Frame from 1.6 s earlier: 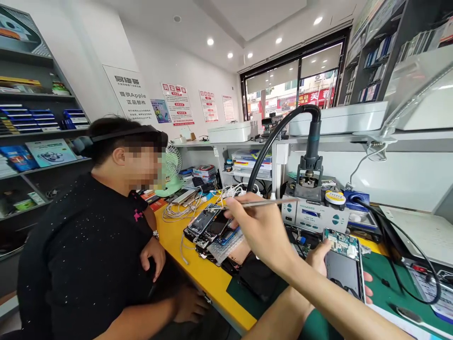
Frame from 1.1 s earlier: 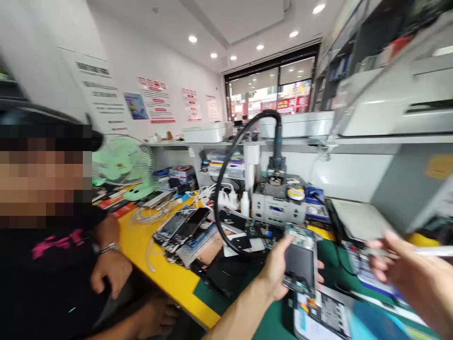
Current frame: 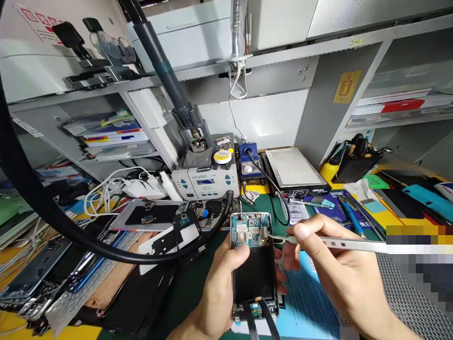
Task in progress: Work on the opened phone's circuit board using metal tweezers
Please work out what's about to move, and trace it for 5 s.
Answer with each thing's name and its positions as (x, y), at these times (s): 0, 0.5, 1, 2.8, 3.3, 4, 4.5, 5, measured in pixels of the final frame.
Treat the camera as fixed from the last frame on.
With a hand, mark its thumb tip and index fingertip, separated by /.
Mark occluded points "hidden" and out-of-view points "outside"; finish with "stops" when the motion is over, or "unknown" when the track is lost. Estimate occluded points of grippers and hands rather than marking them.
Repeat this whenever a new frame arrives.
opened phone with exposed circuit board: (253, 266) (254, 268) (260, 274) hidden hidden (232, 246) (240, 253) (241, 255)
metal tweezers: (336, 243) (329, 256) (346, 261) hidden hidden (306, 207) (351, 204) (327, 206)
left hand: (248, 239)/(266, 226) (242, 239)/(262, 224) (244, 246)/(260, 237) unknown
right hand: (295, 228)/(296, 248) (292, 238)/(293, 262) (288, 241)/(285, 243) unknown

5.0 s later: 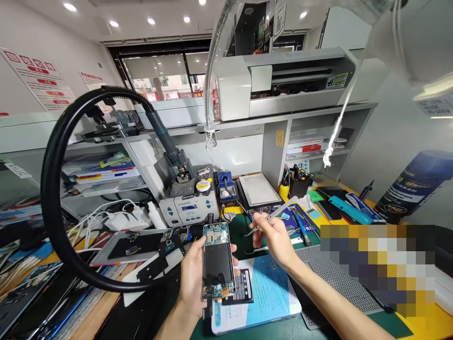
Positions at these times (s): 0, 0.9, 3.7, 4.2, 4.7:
opened phone with exposed circuit board: (217, 261) (209, 258) hidden hidden (200, 247)
metal tweezers: (273, 215) (265, 221) outside outside (214, 222)
left hand: (209, 235)/(234, 246) (199, 232)/(226, 243) unknown
right hand: (251, 214)/(247, 222) (248, 219)/(249, 242) outside outside (196, 245)/(196, 255)

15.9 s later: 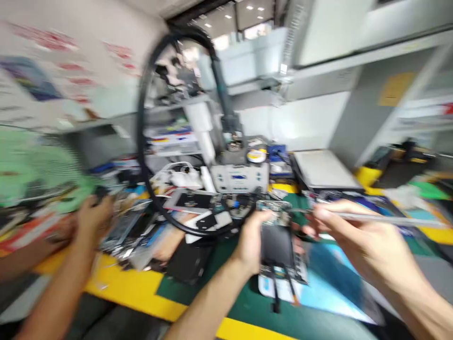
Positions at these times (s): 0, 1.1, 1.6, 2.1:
opened phone with exposed circuit board: (276, 241) (288, 250) (290, 252) (291, 254)
metal tweezers: (365, 217) (362, 224) stops
left hand: (264, 204)/(278, 211) (281, 211)/(303, 223) (280, 213)/(302, 222) (279, 215)/(300, 217)
right hand: (314, 211)/(318, 226) (317, 211)/(315, 215) (316, 214)/(316, 218) (313, 215)/(313, 218)

